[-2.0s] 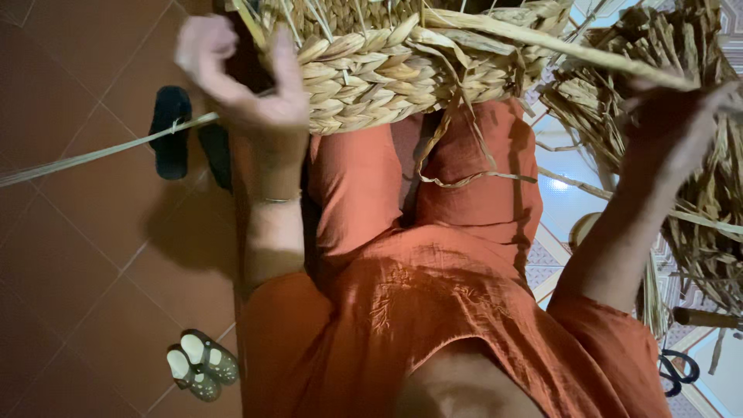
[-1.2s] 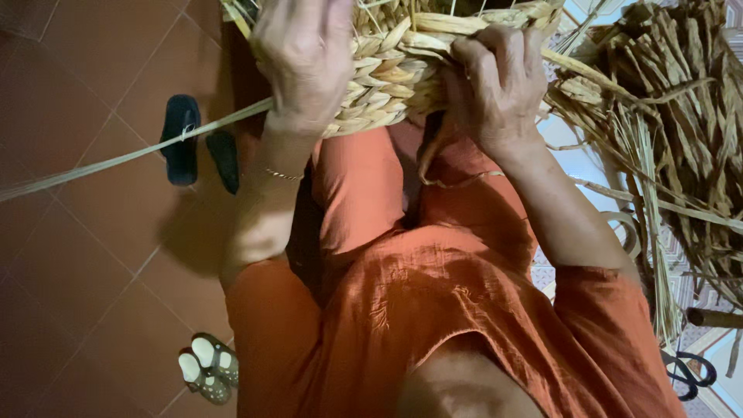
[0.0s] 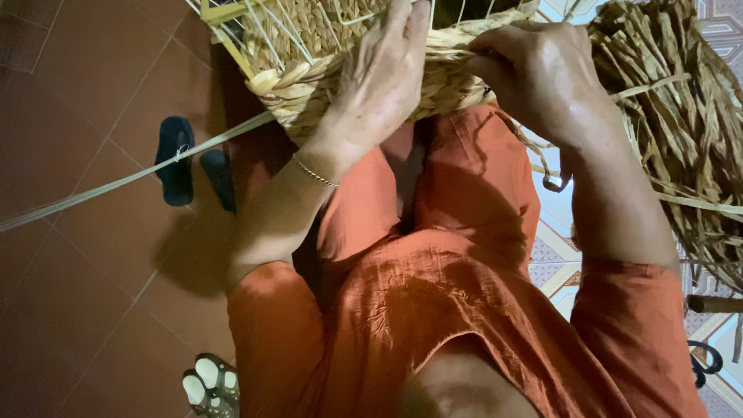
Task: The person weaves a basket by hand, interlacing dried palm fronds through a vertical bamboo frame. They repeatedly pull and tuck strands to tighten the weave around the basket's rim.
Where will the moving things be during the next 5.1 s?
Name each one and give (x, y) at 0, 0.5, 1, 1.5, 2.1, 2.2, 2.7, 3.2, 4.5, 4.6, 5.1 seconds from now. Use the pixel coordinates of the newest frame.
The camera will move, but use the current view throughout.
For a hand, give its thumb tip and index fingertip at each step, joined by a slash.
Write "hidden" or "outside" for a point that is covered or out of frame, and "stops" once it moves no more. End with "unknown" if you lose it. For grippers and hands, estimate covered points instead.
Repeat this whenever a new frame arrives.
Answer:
long pale dried palm frond: (476, 44) (494, 89) (464, 71) (462, 42) (462, 45) (465, 32) (472, 27) hidden (480, 37) (481, 29) (478, 10)
left hand: (396, 46)/outside (440, 64)/(434, 27) (407, 46)/(412, 47) (428, 23)/(421, 15) (416, 28)/(405, 6) (406, 28)/(389, 14) (412, 33)/outside (434, 27)/outside (432, 52)/(458, 5) (434, 72)/(457, 18) (450, 33)/(454, 2)
right hand: (472, 53)/(476, 45) (465, 40)/(461, 20) (452, 23)/(474, 1) (480, 56)/(494, 50) (497, 55)/(505, 52) (498, 32)/(522, 23) (504, 22)/(527, 18) unknown

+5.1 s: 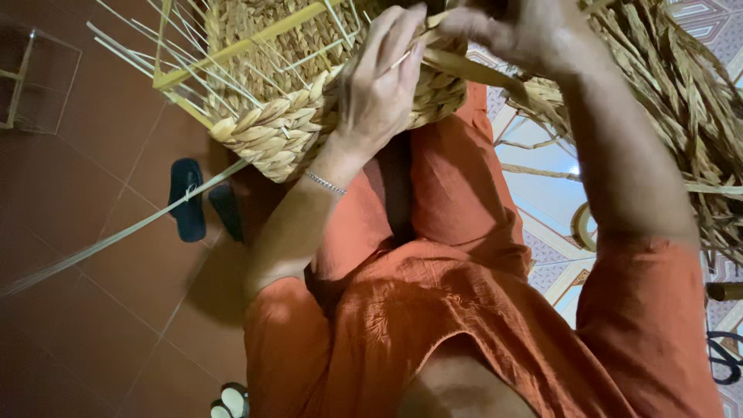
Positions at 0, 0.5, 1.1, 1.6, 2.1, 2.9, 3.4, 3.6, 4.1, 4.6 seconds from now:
woven basket with bamboo frame: (319, 75) (323, 80) (325, 81) (326, 80) (305, 90) (297, 88) (295, 79) (295, 81) (297, 83) (294, 87)
long pale dried palm frond: (439, 23) (445, 45) (453, 47) (454, 20) (431, 48) (431, 74) (421, 41) (418, 29) (404, 45) (427, 42)
left hand: (417, 48)/(415, 20) (409, 36)/(406, 37) (372, 99)/(339, 67) (248, 130)/(202, 115) (215, 124)/(161, 111) (396, 50)/(405, 29) (425, 71)/(402, 40) (408, 50)/(400, 22) (407, 52)/(391, 38) (402, 29)/(389, 32)
right hand: (443, 37)/(456, 13) (462, 38)/(471, 47) (490, 67)/(512, 43) (476, 28)/(478, 14) (458, 43)/(463, 46) (464, 77)/(468, 66) unknown

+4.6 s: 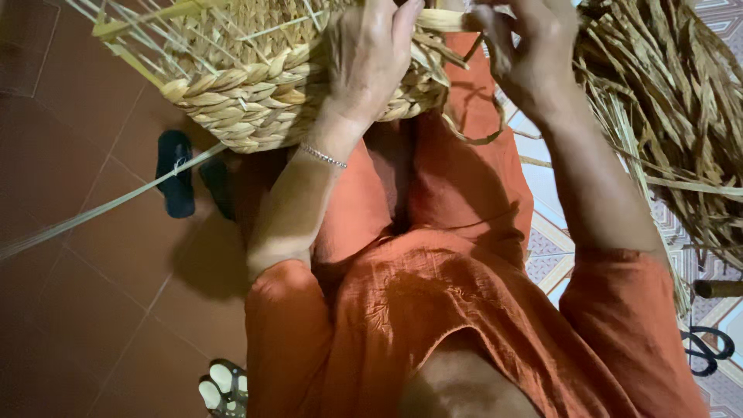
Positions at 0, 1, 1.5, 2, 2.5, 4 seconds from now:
woven basket with bamboo frame: (296, 60) (290, 53) (280, 41) (286, 43) (289, 45) (260, 87)
long pale dried palm frond: (443, 20) (446, 24) (441, 16) (457, 37) (462, 49) (316, 256)
left hand: (416, 3)/(401, 6) (406, 7)/outside outside (413, 9)/outside (441, 6)/(422, 17) (201, 151)/(193, 167)
right hand: (480, 18)/(486, 8) outside outside outside outside outside

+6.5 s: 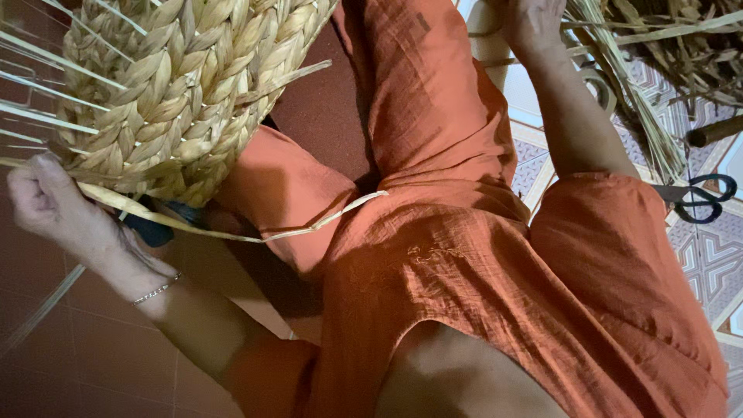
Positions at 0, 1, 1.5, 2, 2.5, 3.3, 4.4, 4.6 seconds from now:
woven basket with bamboo frame: (186, 87) (202, 61) outside outside outside outside outside outside
long pale dried palm frond: (192, 228) (196, 202) (239, 203) (239, 203) (239, 203) (199, 138) (54, 93) outside
thin brown dried palm frond: hidden outside outside (147, 47) (177, 98) outside (117, 23) (182, 25)
left hand: (47, 164)/(66, 178) (42, 140)/(46, 126) (98, 94)/(19, 67) (72, 96)/(48, 88) (136, 136)/(120, 136) (34, 71)/(41, 81) (3, 80)/outside outside/(6, 76)

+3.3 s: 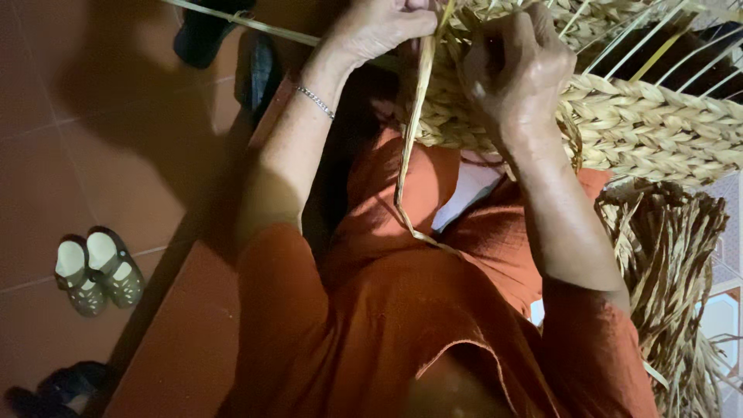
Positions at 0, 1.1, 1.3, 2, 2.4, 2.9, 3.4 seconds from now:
woven basket with bamboo frame: (569, 93) (578, 90) (593, 89) (613, 103) (615, 105) (618, 106) (603, 112)
long pale dried palm frond: (411, 139) (439, 53) (499, 27) (553, 44) (562, 52) (652, 133) (611, 129)
thin brown dried palm frond: (567, 122) (530, 105) (555, 153) (555, 153) (555, 153) hidden hidden
left hand: (432, 22)/(423, 25) (441, 21)/(452, 17) (453, 20)/(444, 22) (516, 41)/(509, 34) (538, 36)/(545, 21) (528, 30)/(529, 25) (518, 44)/(514, 48)
right hand: (485, 50)/(492, 33) (444, 111)/(434, 77) (534, 40)/(544, 33) (623, 61)/(619, 54) (621, 52)/(618, 52) (568, 82)/(590, 91) (510, 133)/(566, 97)

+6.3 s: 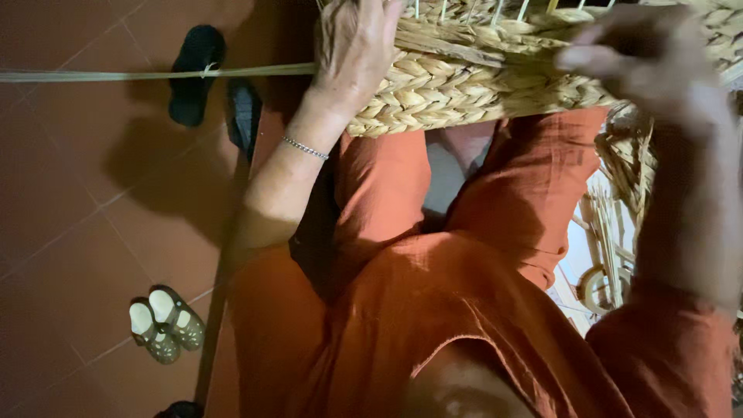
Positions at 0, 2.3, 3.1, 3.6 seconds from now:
woven basket with bamboo frame: (511, 52) (501, 83) (459, 83) (515, 82)
left hand: (394, 2)/outside (434, 23)/(439, 18) (391, 54)/(396, 47) (417, 48)/(418, 38)

